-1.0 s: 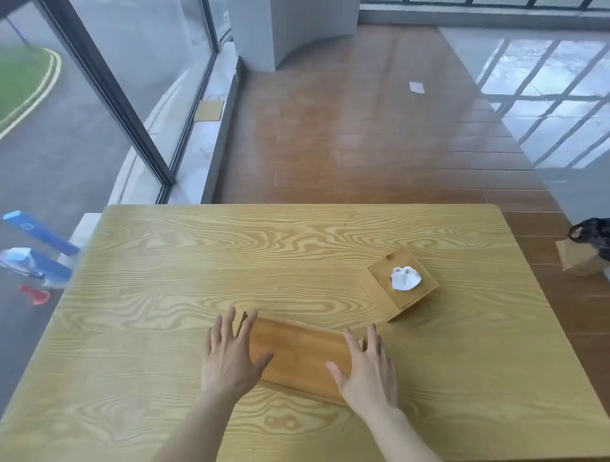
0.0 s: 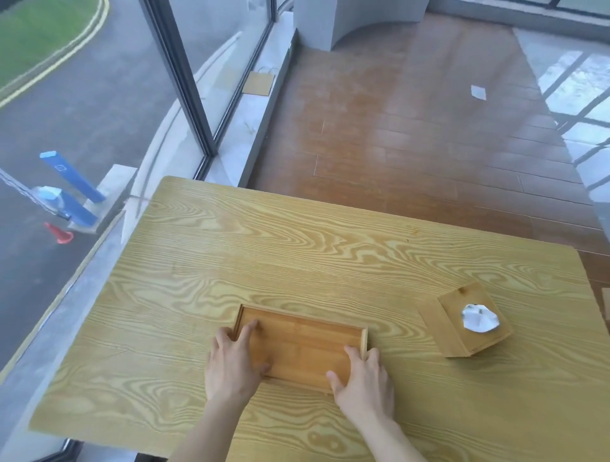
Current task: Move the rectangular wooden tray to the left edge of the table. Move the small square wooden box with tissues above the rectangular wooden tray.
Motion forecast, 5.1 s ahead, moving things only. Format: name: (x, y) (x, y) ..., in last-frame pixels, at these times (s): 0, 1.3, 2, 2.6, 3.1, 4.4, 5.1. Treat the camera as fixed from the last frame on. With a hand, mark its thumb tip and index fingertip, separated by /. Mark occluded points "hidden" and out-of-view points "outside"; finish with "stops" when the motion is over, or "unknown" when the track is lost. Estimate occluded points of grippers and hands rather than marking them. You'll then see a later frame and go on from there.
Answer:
rectangular wooden tray: (299, 349) (125, 309) (130, 300) (131, 299) (145, 282) stops
left hand: (270, 363)/(253, 318) (120, 351)/(86, 341) (141, 331)/(120, 311) (142, 330)/(121, 311) (126, 309)/(101, 287) (434, 301)/(413, 248) (478, 319)/(435, 287)
right hand: (329, 369)/(347, 343) (138, 280)/(143, 255) (151, 311)/(146, 284) (149, 305)/(143, 281) (131, 297)/(147, 259) (471, 313)/(498, 279) (505, 309)/(508, 305)

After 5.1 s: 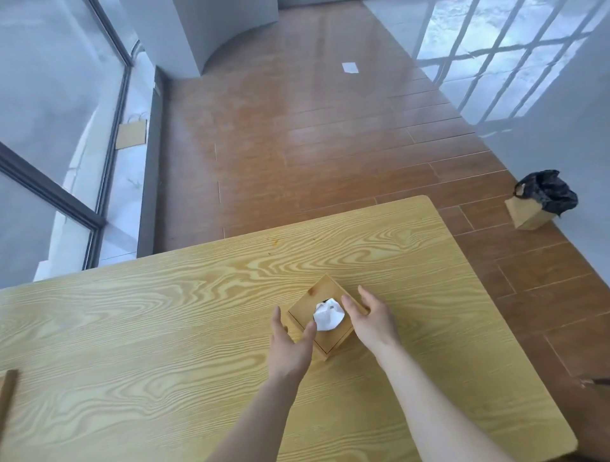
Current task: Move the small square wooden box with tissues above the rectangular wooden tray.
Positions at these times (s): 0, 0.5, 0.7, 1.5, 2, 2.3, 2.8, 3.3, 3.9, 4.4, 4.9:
square wooden tissue box: (327, 316) (327, 316) (325, 318) (195, 317) (20, 331) outside outside outside outside outside outside
left hand: (316, 321)/(278, 302) (312, 323)/(290, 318) (309, 322)/(291, 314) (164, 321)/(157, 313) outside outside outside outside outside outside outside
right hand: (343, 297)/(358, 285) (343, 303)/(345, 297) (342, 306)/(343, 302) (210, 315)/(224, 307) (36, 334)/(46, 326) outside outside outside outside outside outside

